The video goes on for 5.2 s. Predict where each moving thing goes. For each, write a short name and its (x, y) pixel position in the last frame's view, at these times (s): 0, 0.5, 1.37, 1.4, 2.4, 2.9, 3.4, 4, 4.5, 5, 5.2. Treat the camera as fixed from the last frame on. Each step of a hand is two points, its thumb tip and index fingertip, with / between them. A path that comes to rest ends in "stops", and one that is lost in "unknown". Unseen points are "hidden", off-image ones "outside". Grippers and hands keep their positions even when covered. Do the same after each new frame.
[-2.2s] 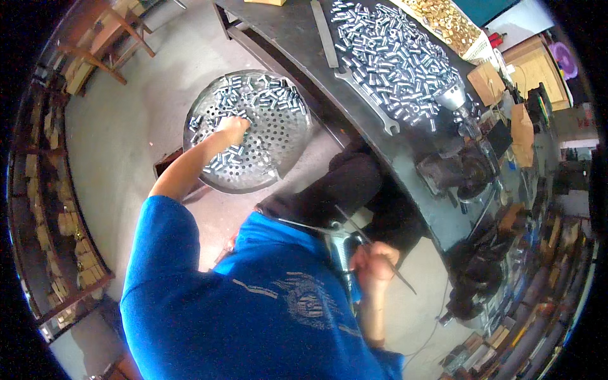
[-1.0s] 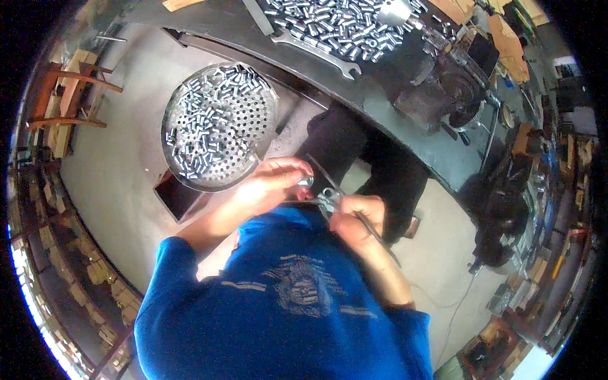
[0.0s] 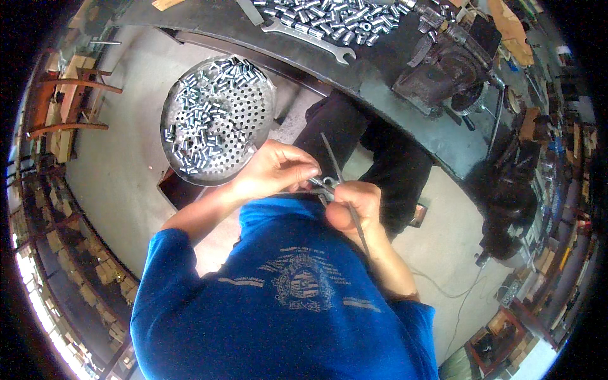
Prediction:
long thin metal file: (348, 197) (351, 196) (360, 227) (357, 231) (377, 220) (372, 195) (368, 243) (358, 242) (356, 237) (355, 233) (351, 230)
metal air blow gun: (327, 193) (327, 193) (327, 193) (327, 193) (327, 193) (340, 196) (337, 249) (326, 241) (325, 233) stops
small chrome sleeve: (314, 180) (316, 179) (288, 173) (288, 173) (257, 137) (309, 182) (344, 225) (280, 167) (280, 169) (277, 165) (264, 156)
short metal gauge pin: (326, 188) (327, 186) (334, 224) (330, 227) (351, 207) hidden hidden hidden hidden hidden hidden
left hand: (316, 170)/(318, 173) (317, 171)/(318, 172) (292, 181)/(295, 169) (287, 179)/(292, 165) (263, 145)/(260, 136) (310, 187)/(311, 177) (348, 234)/(349, 224) (278, 154)/(282, 165) (282, 160)/(284, 169) (276, 156)/(279, 159) (263, 152)/(267, 154)
right hand: (322, 210)/(350, 208) (323, 203)/(349, 205) (341, 235)/(362, 242) (338, 242)/(359, 247) (355, 224)/(362, 230) (356, 189)/(359, 197) (346, 231)/(355, 240) (335, 246)/(351, 248) (336, 237)/(350, 243) stops

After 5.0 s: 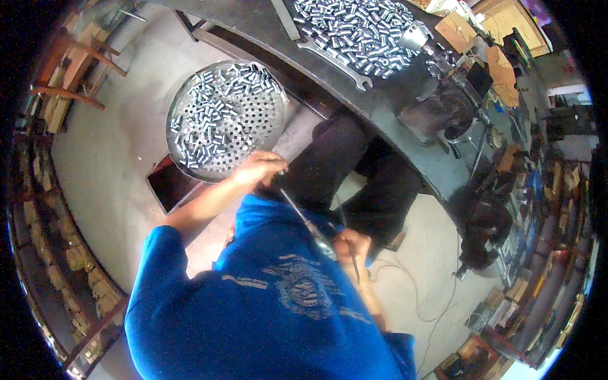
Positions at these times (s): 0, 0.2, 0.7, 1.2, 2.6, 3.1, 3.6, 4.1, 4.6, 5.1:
long thin metal file: (349, 241) (346, 238) (363, 219) (371, 216) (371, 223) (389, 217) (384, 226) (371, 217) (365, 219) (361, 212)
metal air blow gun: (319, 239) (319, 237) (338, 203) stops
small chrome sleeve: (282, 171) (273, 160) (365, 162) (343, 169) (328, 159) (343, 135) (362, 31) hidden hidden hidden
small chrome sleeve: hidden hidden hidden hidden hidden hidden hidden hidden (252, 122) (316, 184)
left hand: (283, 162)/(284, 166) (273, 156)/(275, 159) (357, 146)/(367, 150) (341, 153)/(349, 163) (322, 160)/(331, 152) (339, 138)/(342, 132) (370, 37)/(368, 33) (225, 123)/(233, 115) (253, 127)/(255, 118) (308, 192)/(317, 179)
right hand: (336, 240)/(342, 246) (333, 239)/(342, 246) (338, 192)/(354, 205) (349, 214)/(362, 217) (353, 229)/(371, 241) (370, 217)/(383, 228) (367, 224)/(380, 239) (355, 220)/(369, 231) (349, 221)/(360, 230) (338, 219)/(355, 224)

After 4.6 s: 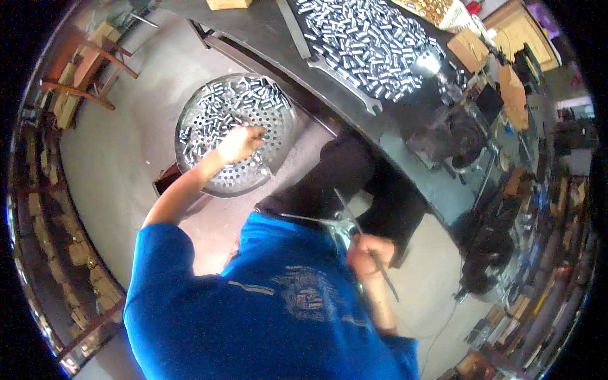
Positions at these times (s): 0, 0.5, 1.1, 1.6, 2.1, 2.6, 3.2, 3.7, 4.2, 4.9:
long thin metal file: (368, 244) (364, 240) (355, 230) (371, 233) (367, 249) (368, 234) (378, 245) (370, 237) stops
small chrome sleeve: (260, 139) (322, 208) (334, 216) (335, 205) (322, 180) (333, 185) (352, 46) hidden hidden hidden
small chrome sleeve: hidden hidden hidden hidden hidden hidden hidden hidden (259, 136) (324, 204)
short metal gauge pin: hidden hidden (340, 223) (343, 215) (346, 248) hidden hidden hidden hidden hidden
left hand: (261, 144)/(264, 135) (313, 217)/(323, 204) (332, 215)/(335, 214) (340, 220)/(344, 209) (319, 182)/(325, 178) (325, 187)/(335, 180) (351, 58)/(356, 45) (235, 134)/(229, 135) (262, 141)/(263, 137) (325, 187)/(326, 206)
right hand: (352, 246)/(363, 254) (340, 246)/(358, 250) (337, 235)/(353, 244) (351, 231)/(359, 243) (352, 256)/(372, 270) (351, 237)/(364, 244) (361, 246)/(376, 260) (356, 241)/(370, 254) (352, 239)/(364, 252) (350, 246)/(364, 246)

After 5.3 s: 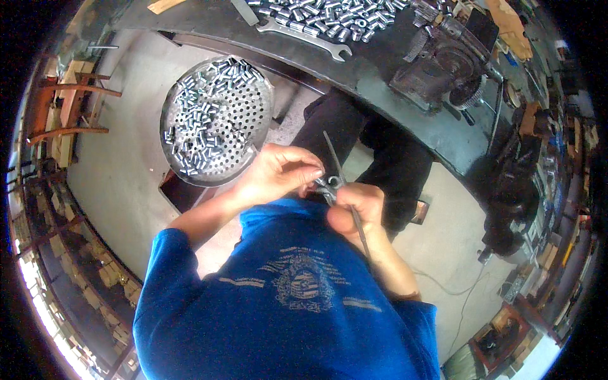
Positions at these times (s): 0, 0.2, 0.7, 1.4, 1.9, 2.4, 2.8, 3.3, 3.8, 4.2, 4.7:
long thin metal file: (350, 198) (364, 196) (369, 196) (366, 195) (367, 198) (364, 233) (361, 240) (361, 237) (364, 234) (364, 233) (347, 204)
metal air blow gun: (330, 194) (330, 194) (330, 194) (340, 193) (340, 205) (335, 242) (331, 243) (331, 237) (334, 231) (333, 228) (332, 199)
small chrome sleeve: (319, 180) (318, 167) (337, 185) (270, 174) (305, 178) (341, 217) (285, 171) (280, 175) (273, 168) (266, 168) (317, 189)
left hand: (318, 173)/(319, 175) (318, 171)/(325, 164) (333, 193)/(339, 182) (270, 163)/(272, 173) (303, 178)/(306, 173) (338, 218)/(345, 207) (286, 160)/(288, 168) (286, 161)/(283, 175) (277, 153)/(277, 167) (269, 157)/(270, 168) (313, 182)/(322, 183)
right hand: (323, 210)/(351, 211) (341, 196)/(363, 207) (347, 202)/(364, 214) (355, 197)/(364, 200) (353, 197)/(362, 207) (351, 231)/(360, 241) (343, 245)/(358, 250) (346, 238)/(356, 244) (350, 233)/(358, 239) (348, 230)/(357, 237) (322, 220)/(333, 218)

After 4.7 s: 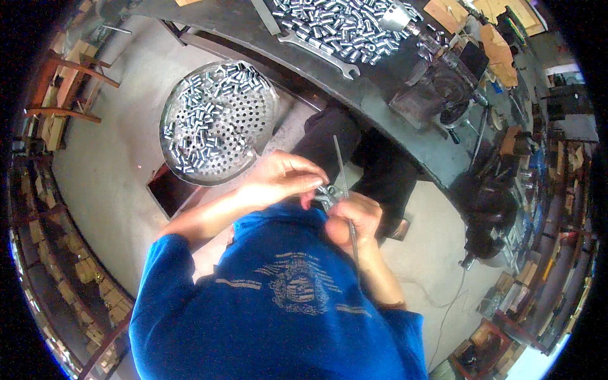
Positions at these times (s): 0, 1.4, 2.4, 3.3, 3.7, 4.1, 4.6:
long thin metal file: (348, 204) (357, 227) (365, 221) (353, 217) (354, 210) (350, 205) (353, 197)
small chrome sleeve: (322, 188) (311, 168) (321, 37) hidden hidden hidden hidden
small chrome sleeve: hidden hidden hidden hidden (310, 181) (319, 187) (324, 178)
left hand: (319, 181)/(326, 184) (302, 172)/(311, 159) (322, 42)/(322, 37) (226, 111)/(225, 107) (306, 168)/(312, 186) (320, 178)/(320, 186) (331, 192)/(334, 182)
right hand: (324, 218)/(334, 216) (335, 231)/(350, 233) (349, 226)/(363, 235) (339, 219)/(352, 228) (329, 222)/(347, 221) (326, 217)/(349, 218) (335, 202)/(350, 213)

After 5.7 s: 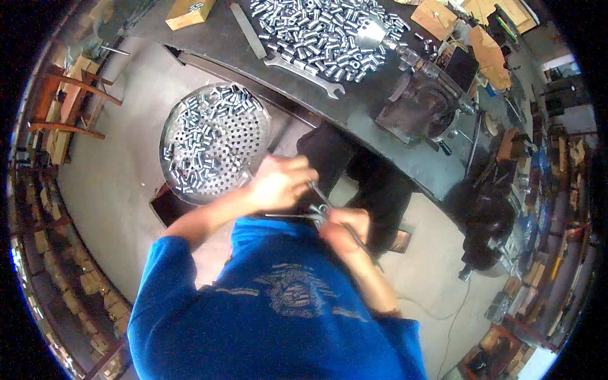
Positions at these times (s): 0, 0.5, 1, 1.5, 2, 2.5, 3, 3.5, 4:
long thin metal file: (346, 226) (349, 229) (345, 223) (347, 226) (340, 228) (335, 230) (333, 230) (349, 239) (336, 246)
small chrome sleeve: (311, 182) (330, 28) hidden hidden hidden hidden hidden hidden hidden
small chrome sleeve: hidden hidden hidden hidden (276, 175) (292, 205) (308, 215) (288, 185) (288, 189)
short metal gauge pin: hidden hidden hidden hidden hidden hidden (316, 220) (311, 230) (306, 239)
left hand: (302, 186)/(310, 178) (331, 39)/(335, 27) (218, 131)/(221, 124) (237, 117)/(234, 114) (270, 163)/(277, 173) (291, 190)/(294, 207) (308, 211)/(310, 209) (294, 192)/(295, 184) (283, 196)/(288, 184)
right hand: (326, 226)/(338, 231) (334, 232)/(346, 244) (331, 226)/(343, 236) (332, 229)/(344, 238) (322, 232)/(338, 239) (314, 240)/(336, 240) (311, 239)/(332, 239) (332, 239)/(346, 250) (319, 254)/(334, 258)

